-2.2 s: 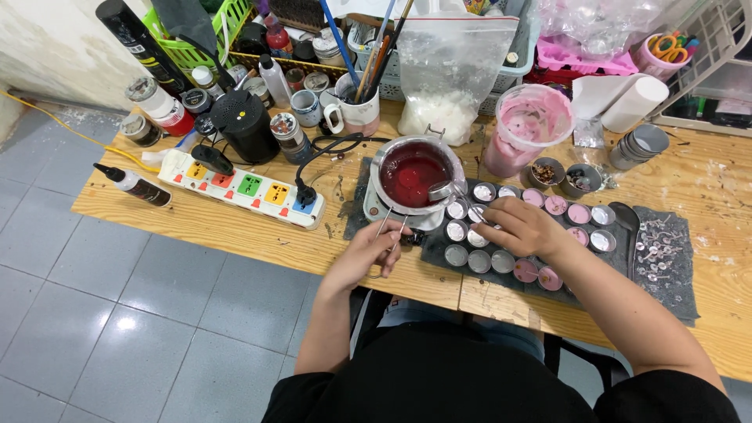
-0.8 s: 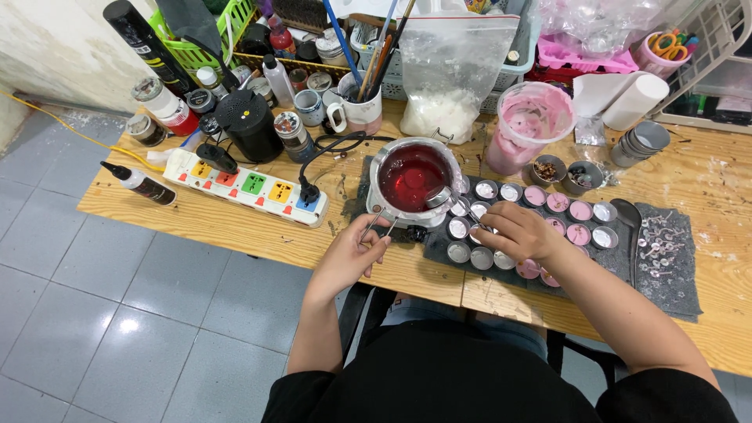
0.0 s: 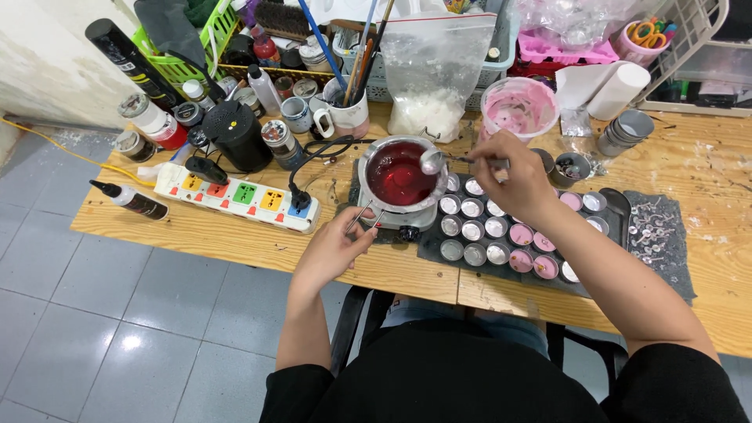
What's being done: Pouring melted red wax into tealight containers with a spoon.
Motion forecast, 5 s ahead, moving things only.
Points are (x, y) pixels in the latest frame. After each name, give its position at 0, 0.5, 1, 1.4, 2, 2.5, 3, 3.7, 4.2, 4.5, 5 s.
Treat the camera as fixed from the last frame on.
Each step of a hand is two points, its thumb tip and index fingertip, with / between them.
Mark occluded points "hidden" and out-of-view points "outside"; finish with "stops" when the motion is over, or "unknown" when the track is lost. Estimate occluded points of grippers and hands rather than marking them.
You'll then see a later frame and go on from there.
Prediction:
metal tweezers: (468, 160) (469, 206) (478, 168) (636, 181) (669, 247) (648, 224) (632, 174) (457, 173) (419, 170) (422, 165) (407, 167)
empty aluminium tealight cup: (431, 162) (433, 187) (421, 174) (554, 184) (596, 252) (590, 255) stops
left hand: (376, 235)/(372, 219) (375, 235)/(372, 217) (376, 236)/(372, 219) (379, 234)/(376, 218) (384, 236)/(380, 218) (386, 246)/(385, 222) (397, 250)/(399, 230) (422, 253)/(430, 240) stops
right hand: (474, 162)/(474, 154) (479, 226)/(468, 219) (479, 166)/(479, 160) (637, 180)/(643, 171) (664, 245)/(667, 240) (646, 208)/(650, 212) (633, 169)/(634, 181) (456, 178)/(455, 161) (418, 182)/(416, 171) (418, 177)/(417, 163) (403, 178)/(404, 166)

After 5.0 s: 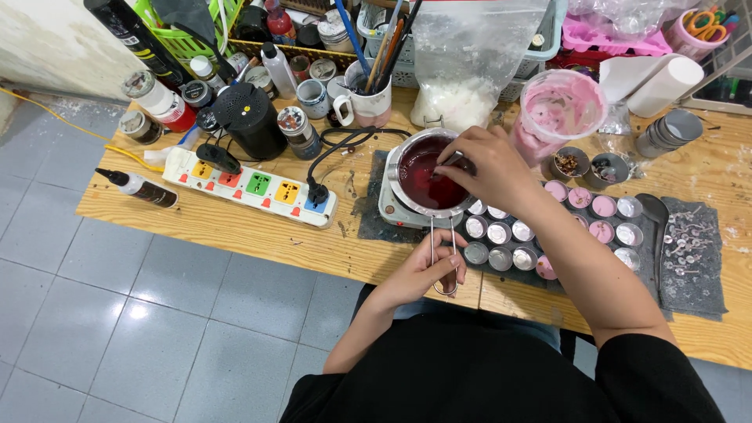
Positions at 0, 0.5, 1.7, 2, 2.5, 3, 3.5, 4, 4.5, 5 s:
metal tweezers: (448, 163) (469, 159) (473, 152) (481, 147) (467, 181) (470, 164) (456, 156) (447, 152) (469, 157) (481, 164)
right hand: (443, 175)/(444, 162) (462, 169)/(465, 156) (466, 159)/(470, 148) (482, 147)/(486, 141) (462, 191)/(463, 177) (466, 168)/(467, 158) (448, 165)/(451, 153) (439, 159)/(443, 150) (465, 160)/(470, 150) (478, 170)/(481, 159)

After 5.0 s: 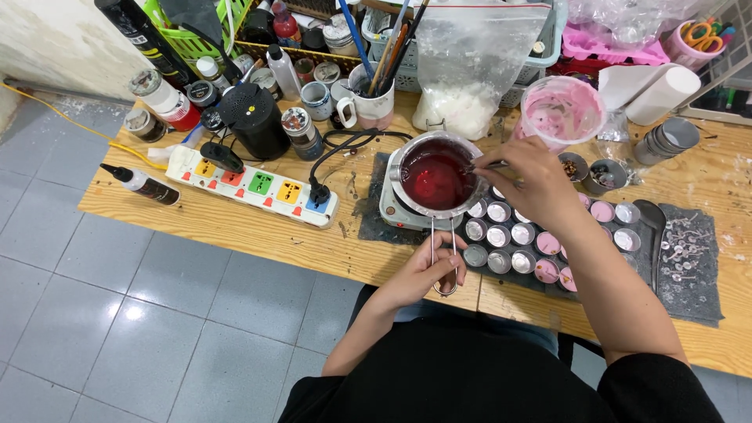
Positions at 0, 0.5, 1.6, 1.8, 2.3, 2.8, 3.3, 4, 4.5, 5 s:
metal tweezers: (483, 167) (468, 164) (482, 155) (484, 156) (463, 161) (476, 159) (490, 152) (454, 169) (455, 160) (475, 153)
right hand: (480, 173)/(483, 162) (465, 173)/(464, 164) (476, 159)/(481, 150) (479, 158)/(482, 147) (459, 171)/(461, 161) (471, 163)/(475, 152) (483, 153)/(486, 145) (450, 182)/(457, 174) (451, 169)/(449, 157) (469, 155)/(465, 145)

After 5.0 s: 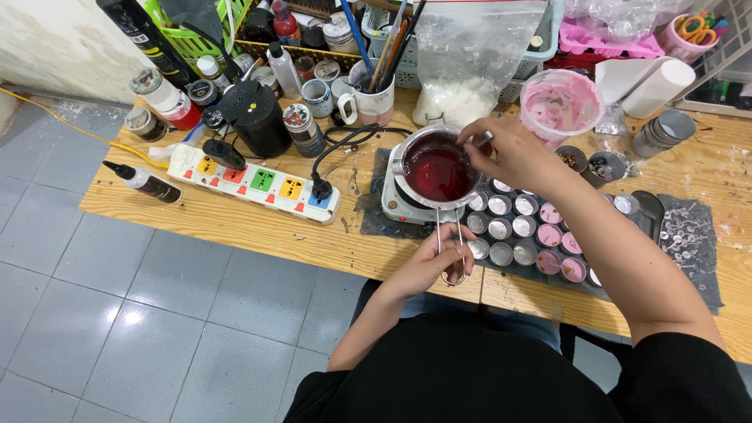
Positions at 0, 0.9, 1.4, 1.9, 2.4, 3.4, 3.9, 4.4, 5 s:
metal tweezers: (476, 145) (469, 155) (478, 149) (468, 153) (463, 158) (524, 152) (609, 198) (538, 188) (605, 238)
small wick with metal tab: hidden hidden hidden hidden hidden (476, 162) (546, 191) (504, 174) (565, 209)
left hand: (464, 247)/(472, 241) (464, 247)/(472, 240) (464, 247)/(472, 240) (464, 246)/(471, 241) (464, 247)/(471, 241) (458, 220)/(471, 235) stops
right hand: (470, 147)/(466, 138) (464, 163)/(460, 150) (473, 154)/(466, 143) (461, 161)/(456, 149) (458, 167)/(451, 155) (529, 144)/(529, 135) (616, 189)/(615, 183) (530, 180)/(538, 174) (601, 236)/(613, 234)

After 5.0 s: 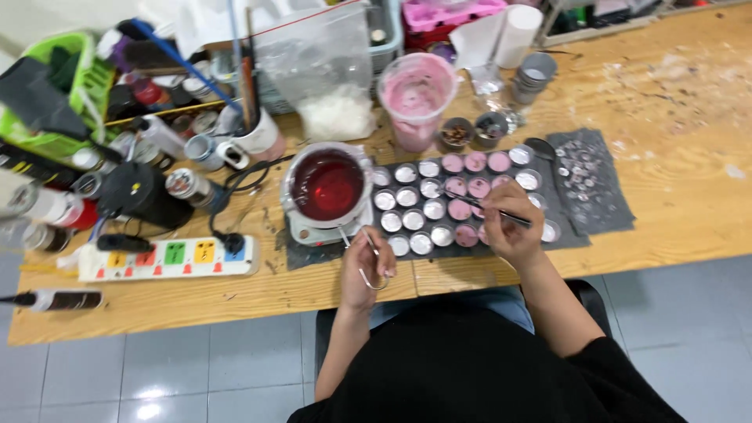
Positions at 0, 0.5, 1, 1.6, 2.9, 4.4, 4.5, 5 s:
metal tweezers: (488, 208) (615, 230) (618, 230) (575, 177) (494, 141) (347, 179) (343, 179) (341, 176)
tealight cup with pink wax: (452, 163) (452, 163) (452, 163) (452, 163) (459, 160) (344, 182) (339, 183) (335, 196)
small wick with metal tab: (447, 193) (592, 211) (586, 201) hidden hidden hidden hidden hidden
right hand: (485, 207)/(491, 203) (613, 222)/(615, 221) (620, 225)/(622, 223) (563, 176)/(570, 174) (490, 140)/(483, 131) (340, 187)/(332, 173) (337, 188)/(328, 175) (334, 181)/(327, 170)

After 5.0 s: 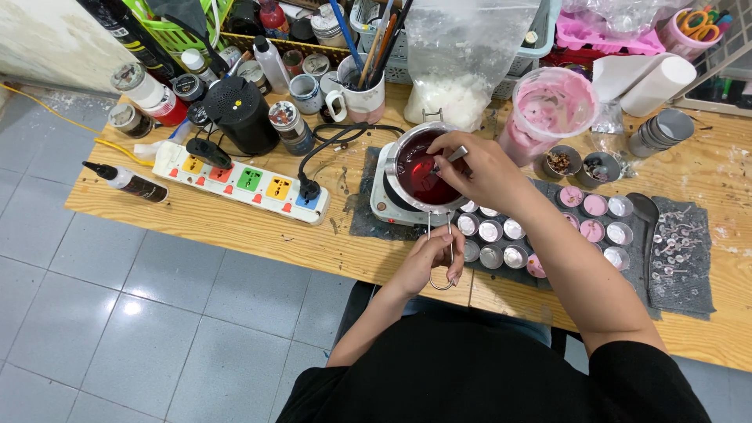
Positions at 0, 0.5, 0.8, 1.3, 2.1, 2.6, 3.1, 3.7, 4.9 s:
metal tweezers: (448, 161) (449, 157) (450, 157) (484, 127) (466, 158) (486, 145) (486, 141) (457, 173) (475, 143)
tealight cup with pink wax: (428, 179) (436, 169) (437, 167) (445, 163) (443, 163) (423, 162) stops
right hand: (437, 164)/(436, 151) (440, 158)/(436, 147) (438, 160)/(435, 152) (476, 124)/(473, 118) (456, 167)/(453, 157) (475, 148)/(475, 137) (475, 145)/(473, 137) (452, 177)/(452, 164) (463, 147)/(464, 135)

